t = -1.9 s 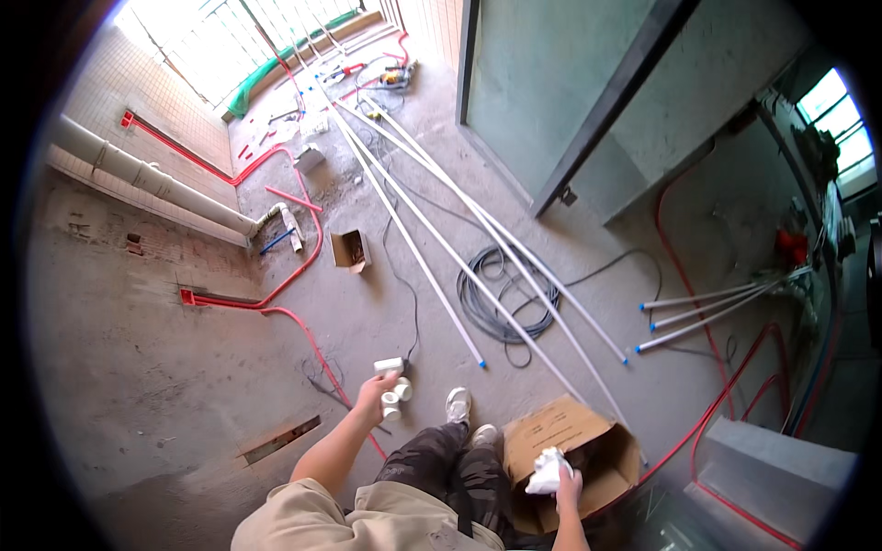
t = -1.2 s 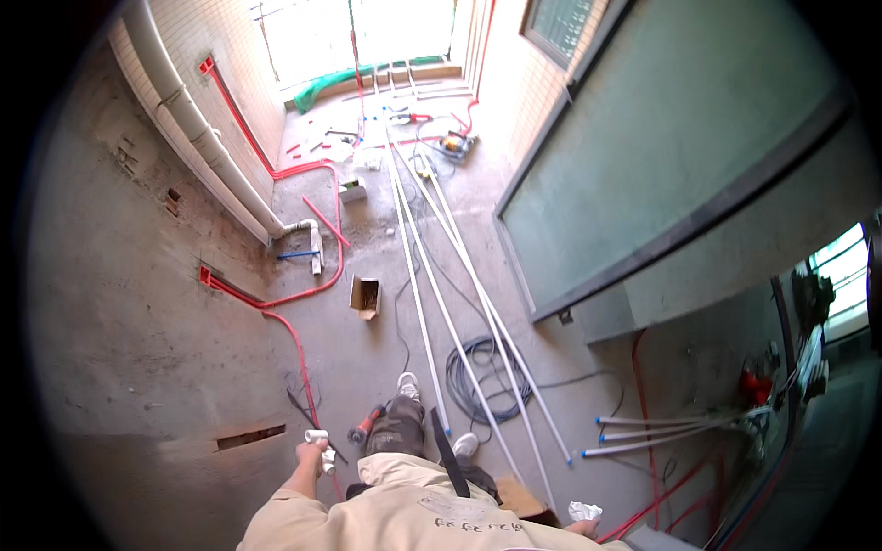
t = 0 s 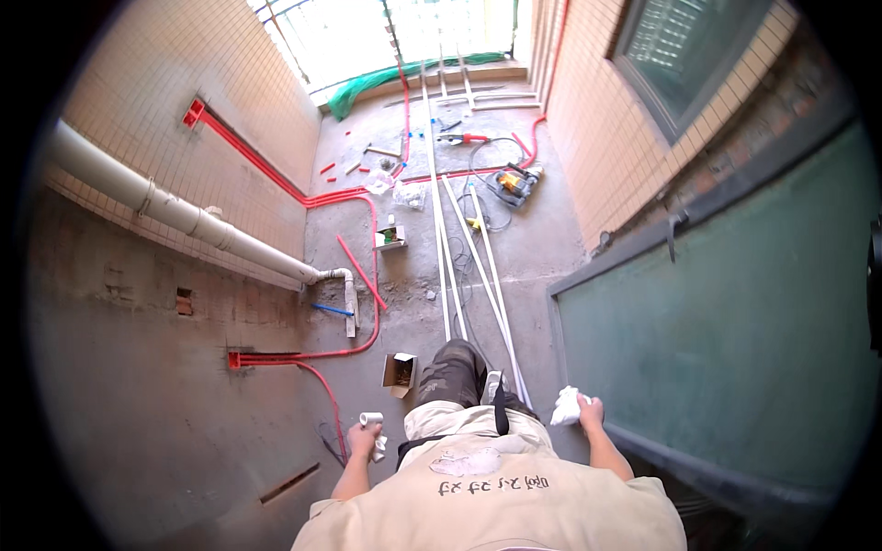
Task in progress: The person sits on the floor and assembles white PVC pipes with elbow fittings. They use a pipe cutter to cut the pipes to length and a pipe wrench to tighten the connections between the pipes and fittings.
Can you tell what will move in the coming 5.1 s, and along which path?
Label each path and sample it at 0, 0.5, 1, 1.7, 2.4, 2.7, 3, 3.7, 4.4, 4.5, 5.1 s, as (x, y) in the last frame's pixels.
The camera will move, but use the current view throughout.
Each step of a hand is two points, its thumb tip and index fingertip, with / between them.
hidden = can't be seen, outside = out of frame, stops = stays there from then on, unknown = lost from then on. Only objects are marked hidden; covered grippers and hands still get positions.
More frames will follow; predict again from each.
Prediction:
bunch of white elbow fittings: (375, 435) (405, 338) (435, 287) (467, 503) outside outside outside outside stops
small white plastic bag: (566, 406) (593, 323) (495, 219) (430, 474) outside outside outside hidden hidden hidden hidden
left hand: (380, 427)/(375, 426) (410, 330)/(405, 331) (428, 278)/(438, 263) (439, 500)/(427, 482) outside outside outside outside stops
right hand: (579, 396)/(586, 404) (603, 309)/(612, 318) (496, 204)/(495, 204) (410, 469)/(405, 475) outside outside outside (499, 545)/(501, 542) outside outside outside/(480, 550)

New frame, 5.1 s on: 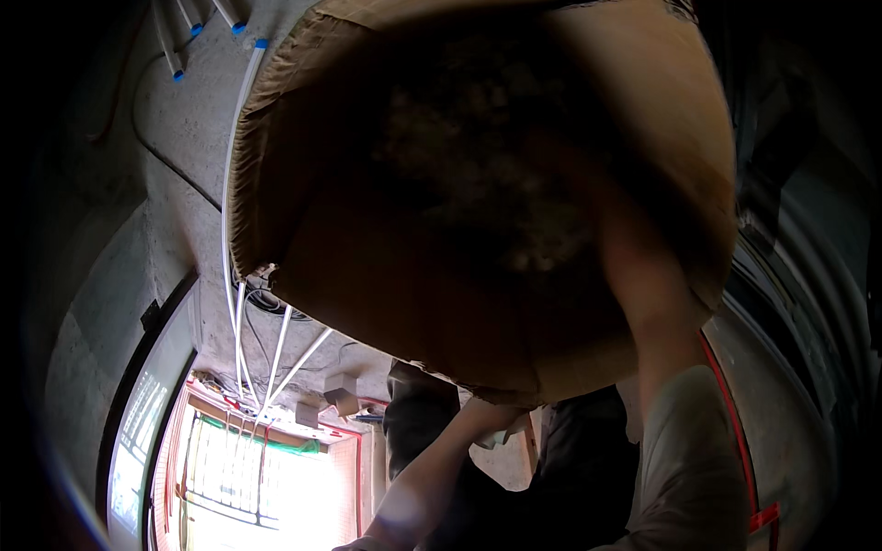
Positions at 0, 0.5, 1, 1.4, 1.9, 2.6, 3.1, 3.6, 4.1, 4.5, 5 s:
bunch of white elbow fittings: (492, 439) hidden hidden hidden hidden (490, 452) (398, 502) (424, 521) (362, 522) (298, 488) (260, 482)
small white plastic bag: hidden hidden hidden hidden hidden (472, 399) (368, 477) (406, 507) (347, 507) (292, 480) (262, 475)
clear bag of white fittings: hidden hidden hidden hidden hidden (658, 302) (406, 462) (495, 375) (161, 401) (172, 458) (180, 453)
left hand: (528, 409)/(528, 401) (522, 412)/(527, 401) (519, 425)/(523, 413) (517, 418)/(523, 410) (520, 411)/(524, 397) (500, 431)/(503, 414) (380, 492)/(388, 481) (407, 513)/(421, 512) (349, 512)/(355, 512) (293, 483)/(293, 482) (262, 479)/(260, 475)
right hand: (511, 140)/(509, 130) (500, 122)/(499, 102) (502, 114)/(503, 87) (494, 114)/(494, 85) (518, 108)/(525, 70) (788, 393)/(779, 312) (383, 501)/(368, 483) (435, 428)/(420, 373) (164, 418)/(146, 398) (172, 463)/(162, 457) (180, 454)/(176, 452)

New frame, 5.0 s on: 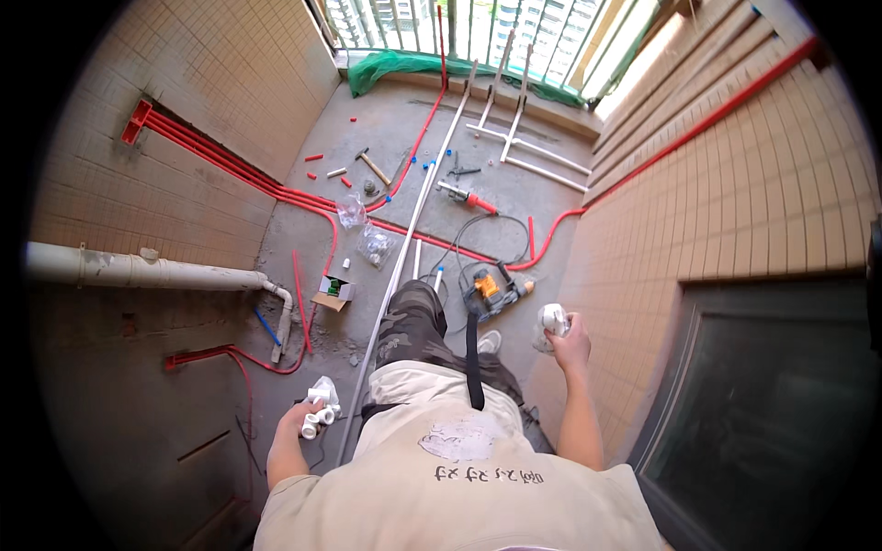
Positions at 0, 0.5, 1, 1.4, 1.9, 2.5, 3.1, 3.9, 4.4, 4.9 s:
bunch of white elbow fittings: (318, 419) (386, 324) (433, 253) (458, 258) (403, 179) (422, 173) (388, 170) stops
small white plastic bag: (324, 393) (381, 302) (411, 238) (439, 256) (392, 165) (403, 159) (437, 141) (422, 149) (409, 170) (406, 179)
clear bag of white fittings: (551, 326) (613, 257) (563, 111) (463, 121) (421, 136) (393, 141) stops
left hand: (320, 401)/(325, 408) (387, 307)/(393, 316) (420, 239)/(425, 248) (451, 252)/(456, 259) (394, 172)/(398, 175) (421, 166)/(416, 166) (383, 162)/(388, 166) (376, 165)/(374, 171) (407, 171)/(397, 175) (400, 196)/(402, 197)
right hand: (547, 333)/(567, 322) (618, 256)/(631, 252) (566, 111)/(573, 105) (474, 117)/(474, 114) (430, 123)/(425, 126) (407, 161)/(403, 165) (438, 141)/(435, 143) (426, 144)/(424, 146) (414, 161)/(409, 167) (417, 165)/(408, 167)

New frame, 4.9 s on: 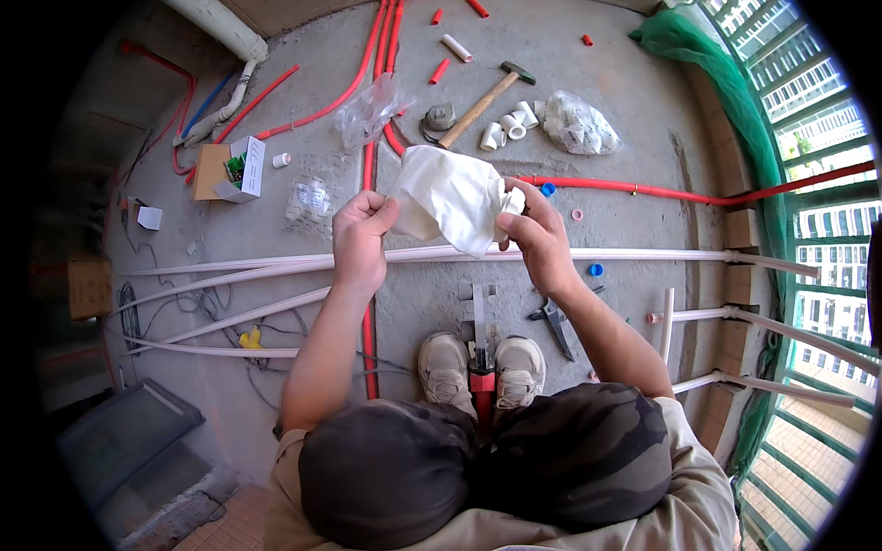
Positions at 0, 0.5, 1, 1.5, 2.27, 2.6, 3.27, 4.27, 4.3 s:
small white plastic bag: (449, 198) (485, 235) (472, 231) (446, 232) (453, 224) (455, 206) (452, 92) (422, 66) (422, 66)
white stop valve with knob: (511, 202) (518, 225) (497, 223) (434, 191) (494, 218) (523, 216) (600, 182) (573, 116) (576, 114)
left hand: (394, 203)/(393, 211) (464, 207)/(468, 192) (431, 187)/(460, 192) (396, 198)/(446, 193) (429, 162)/(435, 191) (417, 160)/(418, 180) (413, 97)/(421, 99) (321, 288)/(320, 278) (319, 294)/(320, 281)
right hand: (503, 217)/(495, 186) (504, 257)/(506, 205) (539, 217)/(507, 190) (488, 240)/(495, 197) (508, 236)/(499, 199) (513, 243)/(522, 205) (616, 218)/(609, 203) (604, 127)/(616, 136) (610, 131)/(621, 136)

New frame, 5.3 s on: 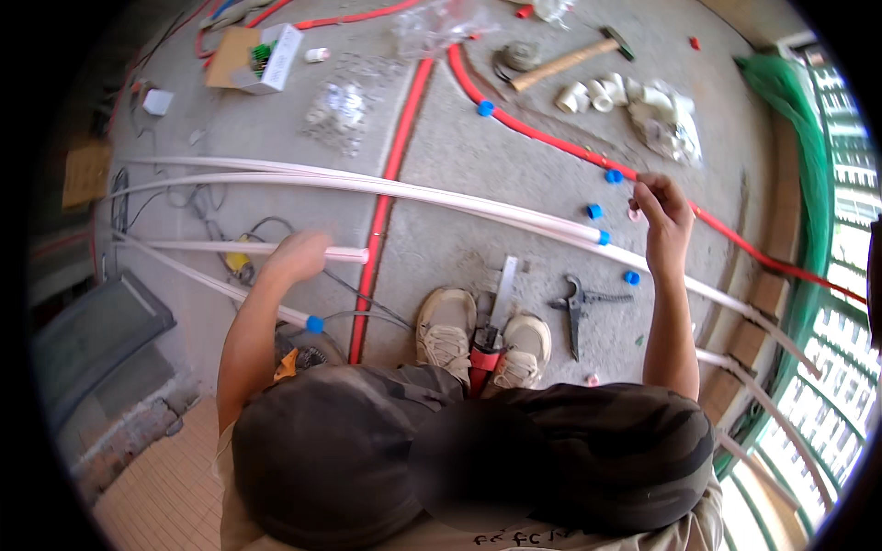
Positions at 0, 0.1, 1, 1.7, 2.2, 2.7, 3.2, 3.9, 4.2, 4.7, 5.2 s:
long white PVC pipe: (331, 182) (331, 182) (292, 170) (264, 209) (309, 194) (272, 202) (279, 191) (280, 206) (288, 202) (284, 199) (282, 197)
blue pipe end cap: (604, 237) (604, 237) hidden hidden (582, 184) (584, 158) stops
left hand: (315, 257)/(324, 258) (324, 265)/(331, 264) (390, 186)/(395, 178) (385, 205)/(362, 218) (447, 217)/(432, 209) (391, 204)/(369, 217) (389, 200)/(356, 208) (381, 221)/(381, 217) (389, 220)/(389, 216) (394, 214)/(389, 210) (394, 213)/(385, 209)
right hand: (641, 187)/(637, 183) (669, 205)/(665, 200) (594, 237)/(607, 222) (561, 265)/(583, 277) (561, 238)/(553, 189) (598, 224)/(609, 225) (600, 247)/(606, 241) (588, 280)/(595, 273) (583, 282)/(588, 277) (561, 309)/(564, 312) (540, 310)/(544, 311)

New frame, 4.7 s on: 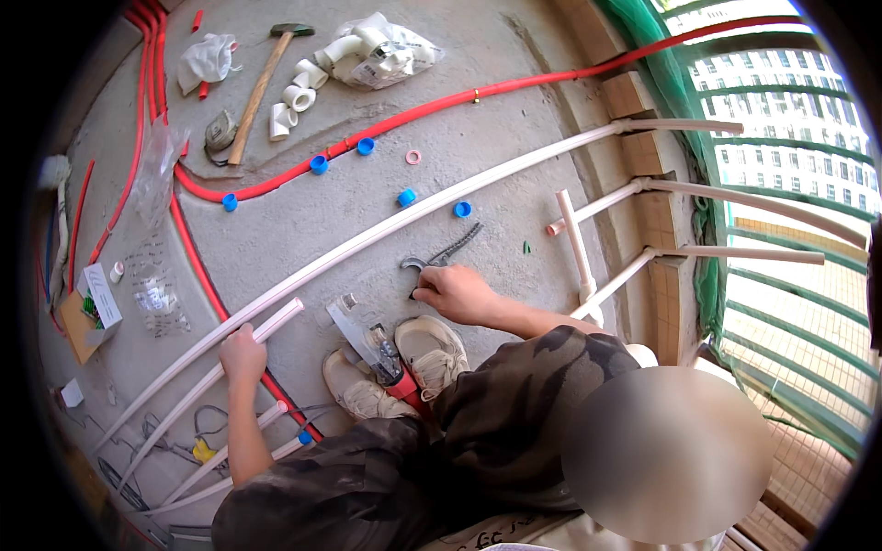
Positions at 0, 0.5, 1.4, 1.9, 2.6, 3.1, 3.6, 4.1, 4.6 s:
right hand: (418, 296)/(426, 293) (401, 314)/(409, 309) (390, 308)/(396, 302) (391, 295)/(397, 291) (395, 294)/(402, 289) (391, 295)/(397, 289) (391, 298)/(397, 291) (396, 289)/(402, 284) (395, 179)/(386, 172)

